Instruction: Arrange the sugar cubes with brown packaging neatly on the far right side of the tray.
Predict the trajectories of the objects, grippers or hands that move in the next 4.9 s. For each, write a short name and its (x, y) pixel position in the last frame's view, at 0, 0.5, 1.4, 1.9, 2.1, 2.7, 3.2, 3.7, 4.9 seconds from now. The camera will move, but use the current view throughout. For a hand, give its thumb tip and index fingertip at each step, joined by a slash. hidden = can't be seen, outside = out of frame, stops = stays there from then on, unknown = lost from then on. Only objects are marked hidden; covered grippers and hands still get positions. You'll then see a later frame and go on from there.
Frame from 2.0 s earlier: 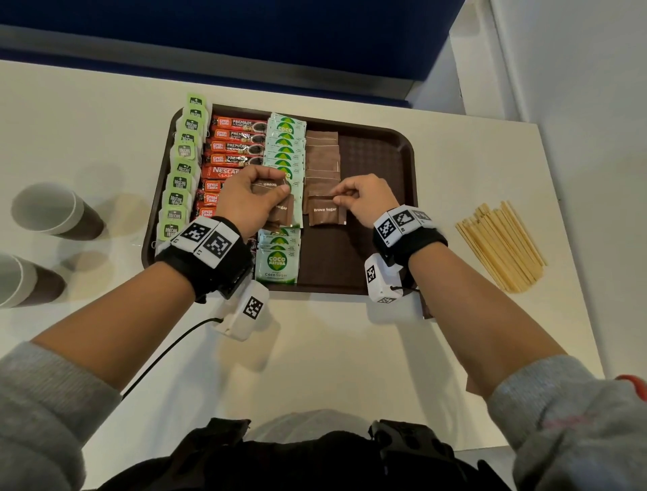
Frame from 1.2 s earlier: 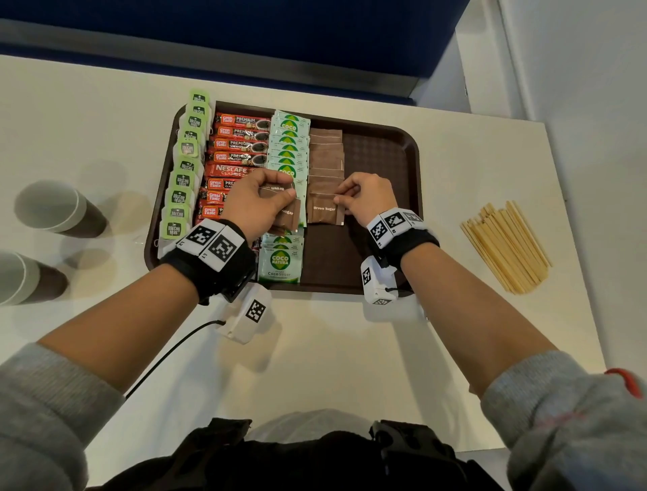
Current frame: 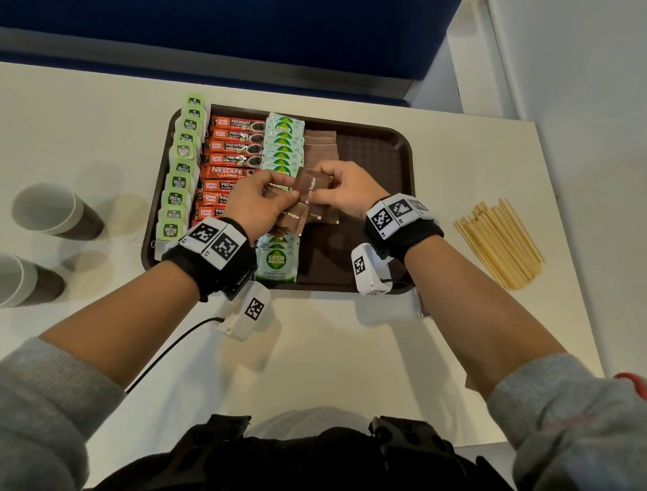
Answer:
brown sugar packet: (312, 184) (328, 197) (321, 214) (323, 225) (323, 225) (323, 225) hidden hidden hidden
brown sugar packet: hidden hidden hidden hidden (298, 200) (316, 193) (327, 224) (322, 223) (321, 225)
small bunch of brown sugar packets: (290, 216) (284, 216) (285, 216) (289, 215) (286, 217) (290, 221) (278, 221) (276, 222) (284, 219)
left hand: (297, 194)/(296, 184) (287, 193)/(287, 178) (291, 191)/(286, 180) (301, 185)/(285, 177) (294, 183)/(282, 180) (306, 199)/(303, 197) (288, 202)/(281, 183) (288, 203)/(281, 185) (292, 213)/(283, 182)
right hand: (307, 197)/(305, 186) (328, 204)/(336, 190) (328, 215)/(339, 201) (286, 211)/(299, 207) (294, 208)/(301, 199) (315, 197)/(315, 188) (330, 216)/(325, 209) (326, 216)/(328, 210) (328, 218)/(341, 206)

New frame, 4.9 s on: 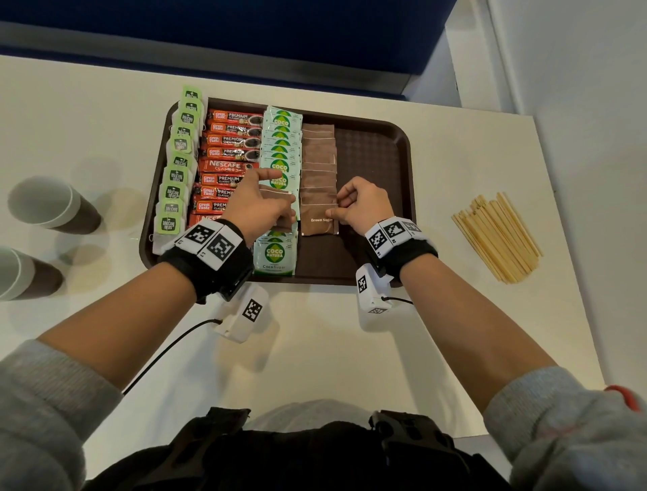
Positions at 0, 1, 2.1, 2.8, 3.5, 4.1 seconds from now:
small bunch of brown sugar packets: (282, 213) (324, 222) (320, 229) stops
large bunch of brown sugar packets: hidden hidden hidden (435, 296) (485, 363) (476, 355)
left hand: (290, 207)/(281, 175) (311, 221)/(306, 202) (318, 258)/(312, 236) (389, 280)/(394, 249) (448, 313)/(445, 292) (457, 342)/(463, 309)
right hand: (326, 212)/(339, 199) (331, 219)/(337, 219) (329, 227)/(338, 220) (415, 256)/(427, 246) (498, 399)/(517, 361) (476, 389)/(482, 342)

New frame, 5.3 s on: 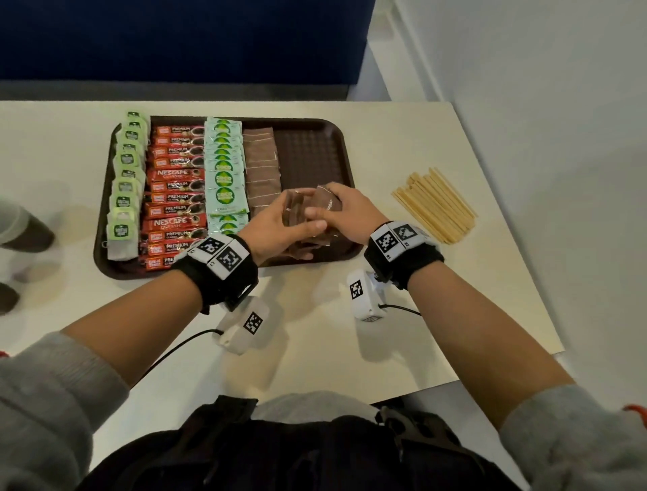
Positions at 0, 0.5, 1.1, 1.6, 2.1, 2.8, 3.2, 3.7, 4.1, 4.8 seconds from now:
large bunch of brown sugar packets: (308, 211) (218, 195) (197, 192) (194, 192) (197, 193) (203, 197) (204, 197) (206, 198) (205, 199) (200, 200)
brown sugar packet: hidden (247, 196) (265, 207) (270, 227) (269, 225) (268, 224) (260, 227) (260, 227) (260, 227) hidden
brown sugar packet: hidden hidden hidden hidden hidden hidden (220, 201) (229, 205) (236, 205) (266, 234)
left hand: (323, 219)/(319, 198) (238, 211)/(225, 185) (216, 204)/(198, 186) (214, 203)/(193, 185) (215, 204)/(197, 187) (223, 209)/(206, 188) (234, 218)/(218, 191) (231, 213)/(222, 192) (235, 212)/(218, 190) (213, 209)/(196, 193)
right hand: (304, 210)/(311, 203) (248, 190)/(253, 193) (267, 198)/(270, 196) (274, 229)/(282, 216) (275, 228)/(286, 212) (274, 225)/(286, 209) (230, 203)/(243, 198) (248, 202)/(248, 201) (249, 203)/(253, 195) (278, 229)/(276, 219)

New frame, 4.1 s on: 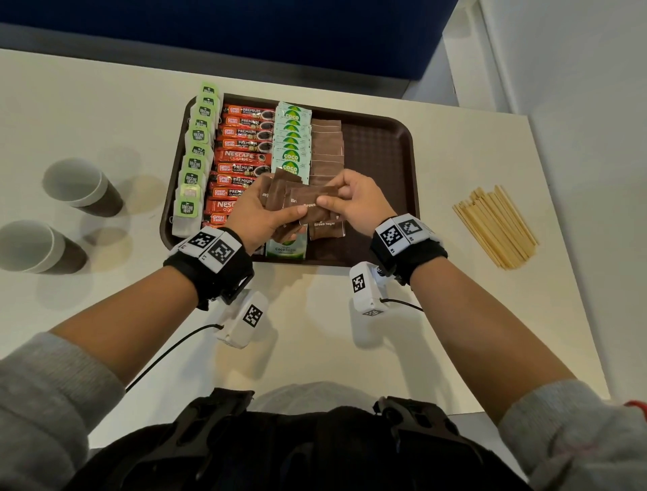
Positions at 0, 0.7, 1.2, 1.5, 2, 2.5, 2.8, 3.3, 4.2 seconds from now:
large bunch of brown sugar packets: (282, 192) (275, 192) (276, 192) (276, 192) (273, 192) (269, 192) (269, 191) (272, 190) (283, 210)
brown sugar packet: (314, 203) (329, 233) (329, 231) (327, 230) (329, 235) (329, 235) hidden hidden hidden
brown sugar packet: hidden (288, 196) (289, 197) (290, 197) (298, 202) (326, 219) (329, 239) stops
left hand: (307, 209)/(294, 183) (284, 201)/(271, 184) (286, 202)/(272, 183) (287, 202)/(274, 184) (299, 207)/(284, 186) (285, 194)/(281, 188) (285, 193)/(281, 188) (285, 194)/(284, 186) (311, 223)/(303, 201)
right hand: (319, 200)/(326, 193) (338, 229)/(337, 218) (336, 229)/(343, 216) (337, 228)/(343, 217) (327, 194)/(337, 197) (334, 215)/(337, 210) (336, 230)/(338, 228) (333, 234)/(341, 226) (323, 213)/(328, 203)

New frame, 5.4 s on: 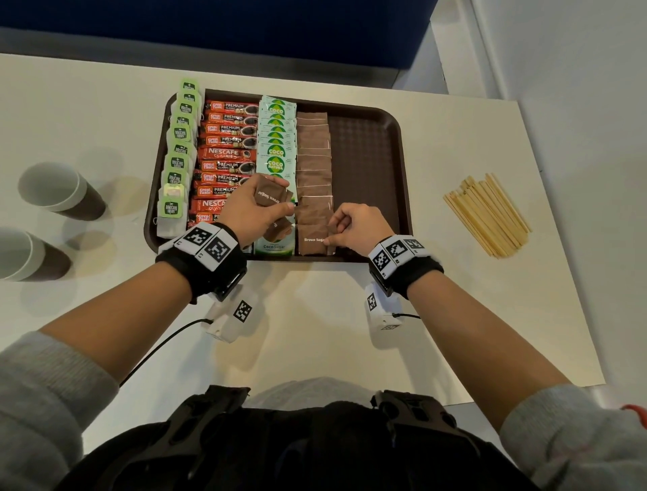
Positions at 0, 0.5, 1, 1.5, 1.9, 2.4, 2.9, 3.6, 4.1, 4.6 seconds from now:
large bunch of brown sugar packets: (271, 195) (291, 212) (295, 177) (281, 132) (279, 133) (279, 136) (280, 132) (287, 142) (279, 139) (281, 137)
brown sugar packet: hidden (290, 184) (304, 144) (323, 111) (314, 117) (313, 121) (316, 99) (309, 123) (315, 122) (314, 125)
left hand: (294, 204)/(286, 184) (310, 203)/(300, 172) (314, 159)/(304, 145) (294, 125)/(291, 113) (291, 124)/(287, 113) (290, 131)/(288, 118) (297, 121)/(291, 112) (298, 123)/(297, 123) (292, 126)/(291, 121) (296, 136)/(293, 120)
right hand: (322, 242)/(331, 228) (304, 183)/(310, 182) (312, 148)/(314, 138) (331, 107)/(336, 91) (323, 113)/(320, 102) (327, 115)/(320, 106) (327, 111)/(320, 99) (311, 115)/(311, 114) (323, 115)/(323, 111) (322, 127)/(326, 108)

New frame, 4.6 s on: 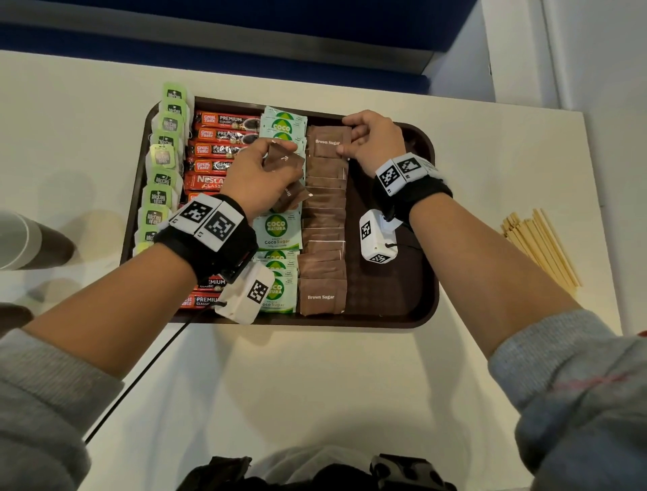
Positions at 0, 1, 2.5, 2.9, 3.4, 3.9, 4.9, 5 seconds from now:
large bunch of brown sugar packets: (284, 170) (279, 157) (268, 159) (269, 160) (271, 162) (299, 170) (320, 154) (325, 162)
brown sugar packet: hidden (312, 176) (329, 148) (329, 161) (327, 161) hidden hidden hidden
left hand: (303, 169)/(300, 148) (313, 174)/(280, 137) (294, 159)/(271, 137) (294, 160)/(271, 139) (295, 165)/(274, 142) (314, 186)/(293, 142) (297, 165)/(296, 169) (298, 166)/(296, 164)
right hand: (337, 147)/(344, 121) (308, 161)/(303, 151) (336, 146)/(345, 137) (336, 161)/(343, 145) (334, 162)/(340, 140) (309, 146)/(314, 142) (329, 155)/(324, 141) (332, 159)/(326, 144)

